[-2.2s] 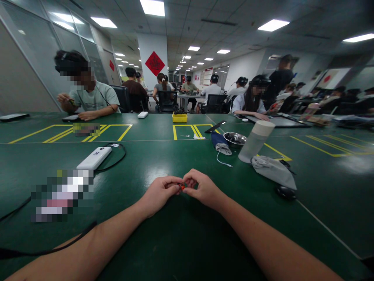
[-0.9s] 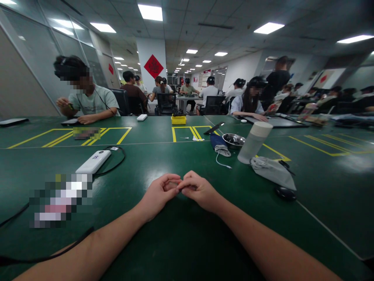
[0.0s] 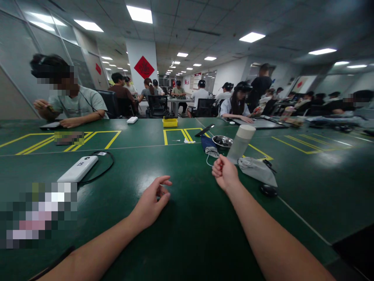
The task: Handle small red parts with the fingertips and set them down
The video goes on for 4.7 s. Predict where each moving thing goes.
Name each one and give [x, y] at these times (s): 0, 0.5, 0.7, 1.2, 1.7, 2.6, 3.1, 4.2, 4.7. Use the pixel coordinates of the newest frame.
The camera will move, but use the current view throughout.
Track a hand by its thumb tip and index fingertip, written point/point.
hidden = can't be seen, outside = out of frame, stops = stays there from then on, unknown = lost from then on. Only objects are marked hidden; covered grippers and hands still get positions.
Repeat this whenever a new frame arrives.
small red plastic part: hidden hidden hidden hidden [242, 186] [190, 191] [181, 196] hidden hidden
small dark red and metal part: hidden hidden hidden [227, 176] [227, 176] [188, 187] hidden [181, 201] [179, 195]
left hand: [168, 193]/[170, 179] [171, 199]/[177, 194] [172, 201]/[178, 201] [172, 202]/[178, 203] [173, 203]/[178, 204] [170, 197]/[175, 191] [175, 210]/[183, 195] [175, 207]/[171, 204] [169, 194]/[173, 194]
right hand: [219, 156]/[219, 164] [251, 157]/[245, 164] [256, 157]/[245, 162] [253, 155]/[241, 160] [230, 168]/[235, 171] [192, 174]/[191, 184] [183, 194]/[177, 191] [186, 205]/[180, 199] [181, 200]/[178, 195]

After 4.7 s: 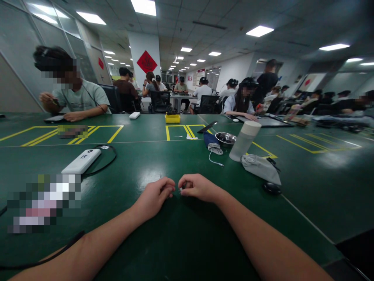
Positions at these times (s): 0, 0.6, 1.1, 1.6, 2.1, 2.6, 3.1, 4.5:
right hand: [183, 194]/[180, 189] [179, 192]/[174, 186] [176, 192]/[173, 185] [177, 187]/[174, 183] [178, 188]/[175, 183] [177, 188]/[174, 183] [178, 185]/[176, 182] [177, 189]/[175, 184]

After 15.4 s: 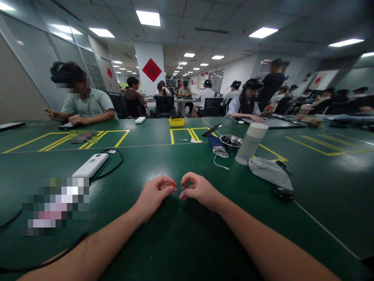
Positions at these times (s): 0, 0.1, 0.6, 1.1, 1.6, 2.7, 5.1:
small dark red and metal part: [183, 187] [183, 187] [183, 187] [182, 187] [181, 190] [174, 186] hidden
left hand: [174, 188]/[175, 184] [174, 189]/[175, 185] [176, 190]/[177, 187] [176, 191]/[177, 190] [178, 195]/[177, 192] [175, 194]/[177, 178] [178, 206]/[190, 201]
right hand: [183, 194]/[183, 184] [182, 195]/[183, 184] [184, 193]/[180, 185] [185, 192]/[179, 188] [184, 194]/[176, 190] [183, 191]/[176, 179] unknown

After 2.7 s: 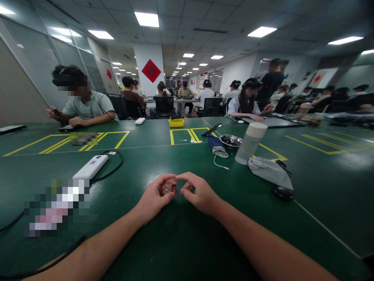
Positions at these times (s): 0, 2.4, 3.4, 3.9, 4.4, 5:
small red plastic part: [174, 190] hidden [190, 192] [186, 192] [185, 193] hidden
small dark red and metal part: [174, 187] hidden [194, 202] [184, 200] [175, 197] [174, 194]
left hand: [175, 195]/[176, 179] [178, 207]/[189, 202] [176, 204]/[183, 204] [183, 213]/[187, 205] [170, 200]/[179, 198] [171, 196]/[179, 191]

